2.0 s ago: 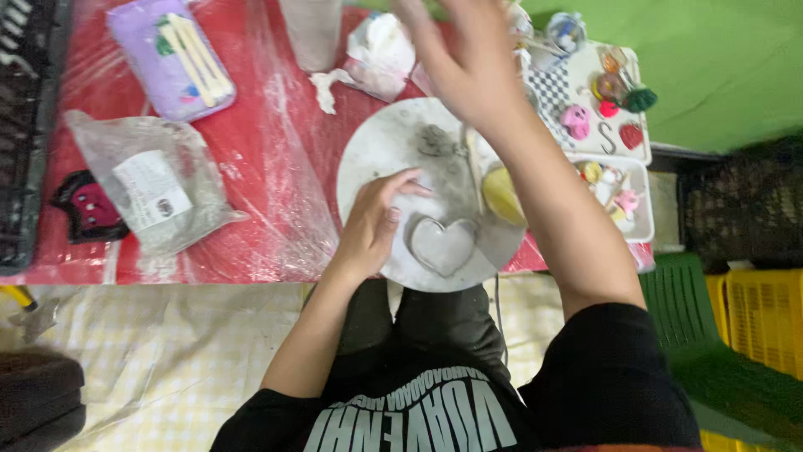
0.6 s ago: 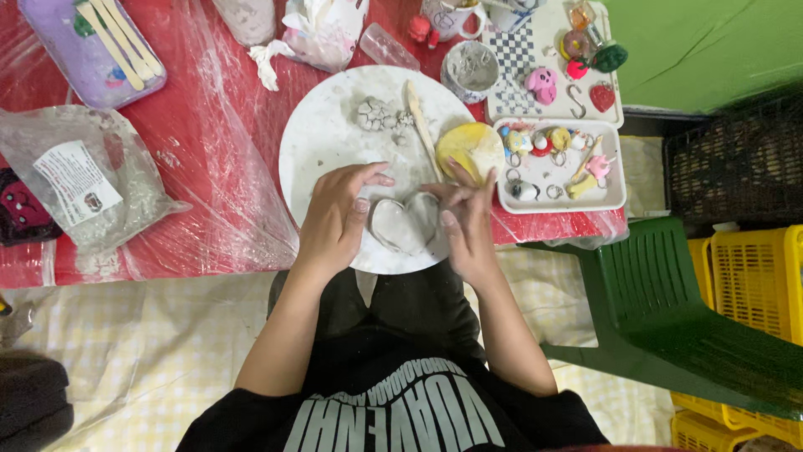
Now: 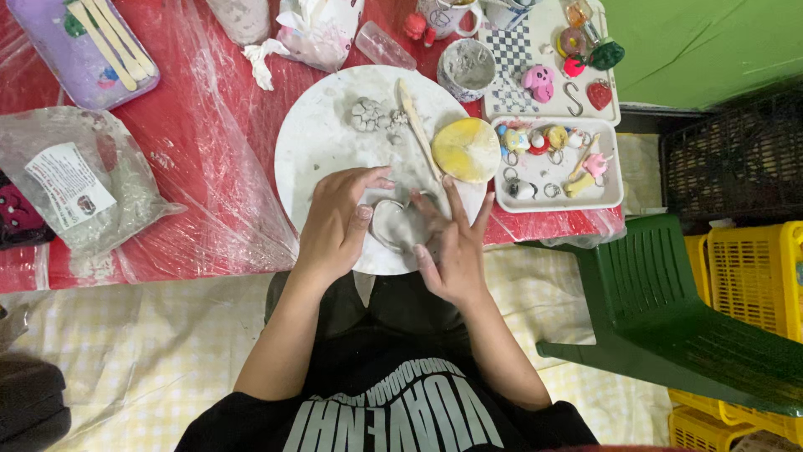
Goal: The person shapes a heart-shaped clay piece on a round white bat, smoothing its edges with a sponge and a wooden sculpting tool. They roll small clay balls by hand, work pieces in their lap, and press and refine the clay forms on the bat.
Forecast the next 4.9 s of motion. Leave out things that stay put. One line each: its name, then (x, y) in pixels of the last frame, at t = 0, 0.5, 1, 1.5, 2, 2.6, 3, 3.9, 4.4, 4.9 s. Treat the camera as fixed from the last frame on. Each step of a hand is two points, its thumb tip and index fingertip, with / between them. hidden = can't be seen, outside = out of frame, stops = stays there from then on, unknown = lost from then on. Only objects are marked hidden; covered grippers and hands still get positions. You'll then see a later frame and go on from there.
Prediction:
left hand: (369, 203)/(385, 166) (365, 199)/(378, 164) (361, 195)/(370, 163) (391, 194)/(397, 154) (369, 187)/(399, 154) (381, 192)/(405, 157) (424, 183)/(438, 154) (427, 181)/(436, 158) (425, 185)/(435, 152) (427, 188)/(430, 146)
right hand: (425, 238)/(440, 227) (410, 242)/(428, 217) (406, 246)/(421, 231) (449, 225)/(491, 185) (444, 231)/(475, 206) (444, 234)/(453, 229) (444, 239)/(455, 232) (452, 243)/(466, 234) (439, 242)/(460, 236) (431, 246)/(481, 206)

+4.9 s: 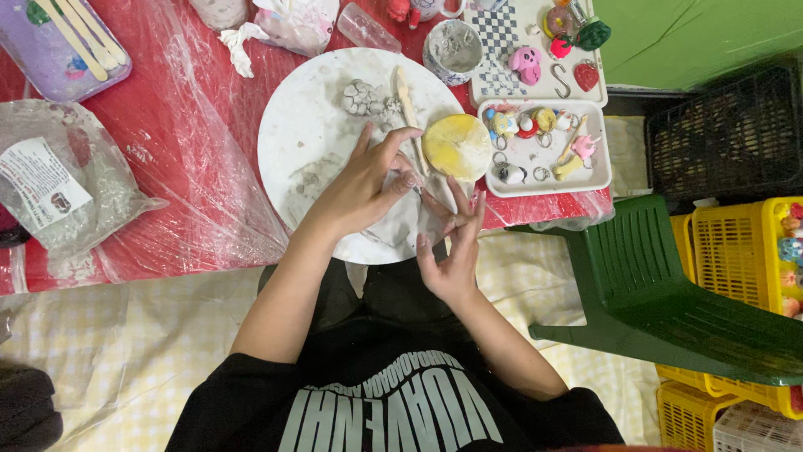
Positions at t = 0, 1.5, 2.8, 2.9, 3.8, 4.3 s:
left hand: (416, 175)/(418, 132) (411, 169)/(421, 133) (406, 171)/(416, 130) (406, 173)/(415, 128) (396, 166)/(414, 129) (371, 171)/(376, 146)
right hand: (423, 233)/(471, 192) (433, 228)/(454, 226) (439, 223)/(455, 221) (437, 211)/(455, 213) (419, 186)/(448, 194) (436, 203)/(454, 208)

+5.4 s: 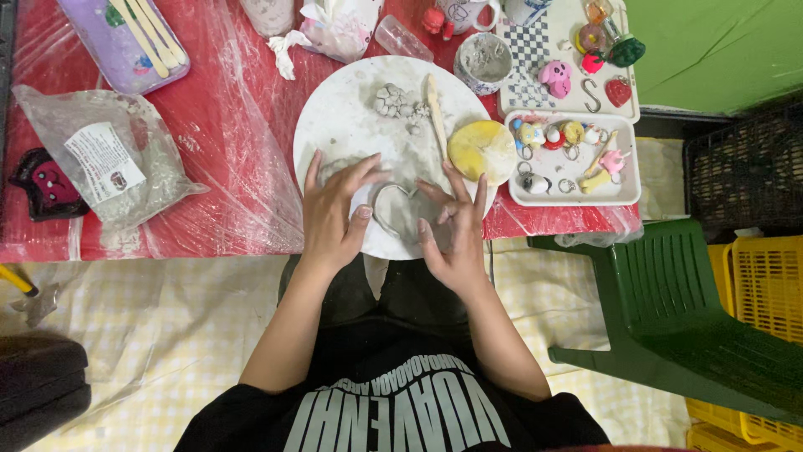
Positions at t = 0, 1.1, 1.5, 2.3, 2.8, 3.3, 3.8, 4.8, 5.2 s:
heart-shaped clay dish: (405, 211) (405, 211) (417, 211) (440, 204) (438, 204) (398, 216) stops
left hand: (369, 202)/(376, 156) (396, 229)/(381, 144) (404, 230)/(387, 154) (393, 241)/(384, 170) (392, 240)/(382, 171) (349, 174)/(348, 135) (379, 104)/(376, 77) (409, 119)/(405, 83) (410, 104)/(394, 90)
right hand: (423, 218)/(442, 215) (420, 230)/(463, 205) (428, 238)/(452, 240) (443, 254)/(462, 246) (445, 255)/(463, 245) (471, 162)/(476, 144) (421, 139)/(422, 128) (410, 120)/(408, 90) (407, 111)/(405, 90)

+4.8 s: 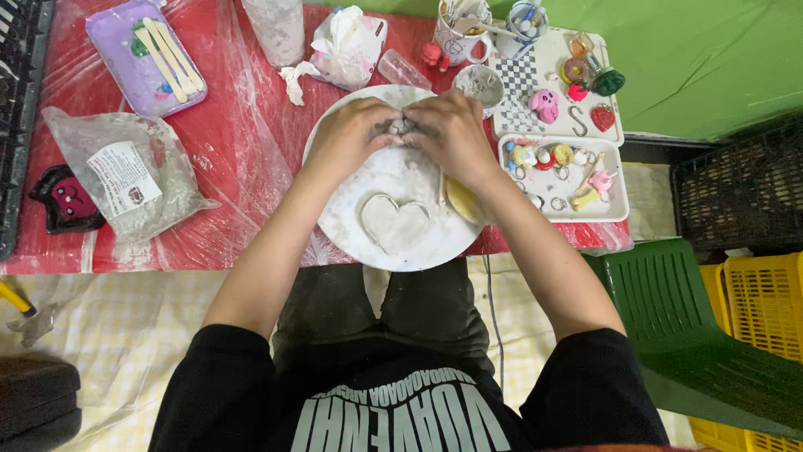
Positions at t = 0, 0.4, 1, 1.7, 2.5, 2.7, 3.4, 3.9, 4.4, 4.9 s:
small piece of gray clay: (398, 126) (397, 123) (394, 122) (401, 121) (406, 214) (400, 224) (395, 236) hidden hidden hidden
left hand: (409, 141)/(405, 109) (410, 128)/(395, 115) (405, 130)/(397, 117) (393, 125)/(384, 116) (402, 213)/(411, 213) (398, 222)/(406, 213) (379, 220)/(379, 179) (362, 210)/(347, 162) (342, 226)/(315, 152) (303, 207)/(259, 149)
right hand: (410, 143)/(408, 116) (407, 135)/(404, 116) (401, 129)/(393, 115) (416, 127)/(419, 112) (400, 226)/(404, 195) (400, 234)/(391, 206) (401, 244)/(402, 227) (393, 254)/(401, 185) (401, 258)/(370, 162) (362, 276)/(363, 215)

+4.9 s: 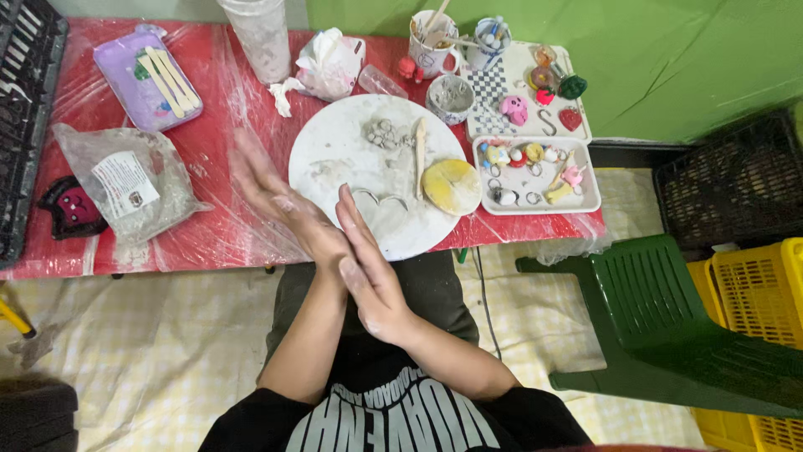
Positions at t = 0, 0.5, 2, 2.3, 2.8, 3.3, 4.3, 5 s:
small piece of gray clay: hidden hidden (398, 269) (398, 267) (403, 264) (399, 264) (395, 259) (398, 253)
left hand: (290, 205)/(250, 155) (307, 213)/(349, 140) (387, 275)/(389, 257) (391, 273)/(387, 257) (394, 267)/(392, 254) (395, 269)/(398, 248) (389, 264)/(398, 256) (390, 263)/(390, 246)
right hand: (348, 268)/(348, 212) (396, 287)/(379, 199) (402, 277)/(408, 260) (404, 276)/(405, 261) (408, 270)/(408, 259) (403, 271)/(408, 256) (392, 266)/(396, 255) (393, 255)/(392, 244)

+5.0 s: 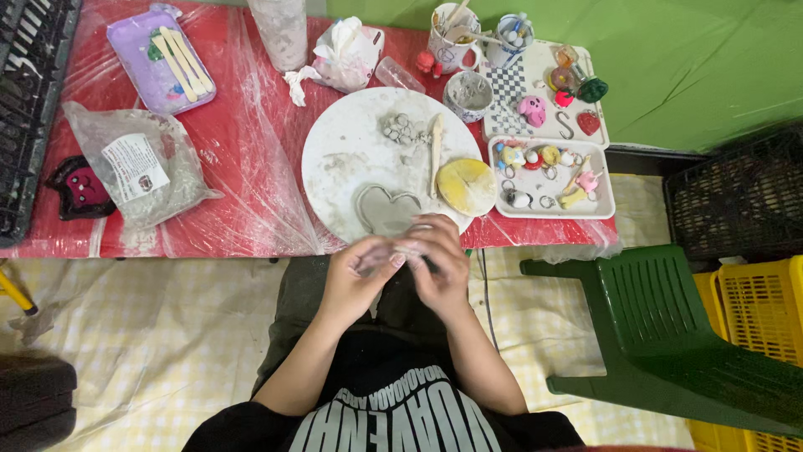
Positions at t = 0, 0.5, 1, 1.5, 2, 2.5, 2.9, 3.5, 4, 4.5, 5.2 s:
heart-shaped clay dish: (388, 211) (388, 211) (388, 211) (388, 211) (388, 211) (388, 211) (388, 211) (429, 206) (443, 191) (433, 206) (433, 206)
small piece of gray clay: (405, 250) (408, 245) (405, 242) (389, 286) (391, 283) (397, 275) (392, 255) (420, 199) (443, 154) (445, 184) (442, 200)
left hand: (396, 259)/(397, 242) (396, 241)/(401, 232) (398, 243)/(396, 233) (380, 280)/(379, 275) (390, 280)/(387, 274) (395, 281)/(391, 268) (379, 259)/(376, 243) (381, 197)/(385, 185) (430, 158)/(431, 141) (438, 189)/(432, 179) (437, 202)/(427, 195)
right hand: (401, 252)/(400, 240) (413, 251)/(419, 238) (414, 248)/(415, 241) (394, 288)/(398, 273) (399, 283)/(406, 277) (406, 279)/(410, 269) (420, 267)/(421, 259) (463, 206)/(467, 196) (463, 171)/(466, 159) (450, 195)/(447, 194) (447, 203)/(449, 211)

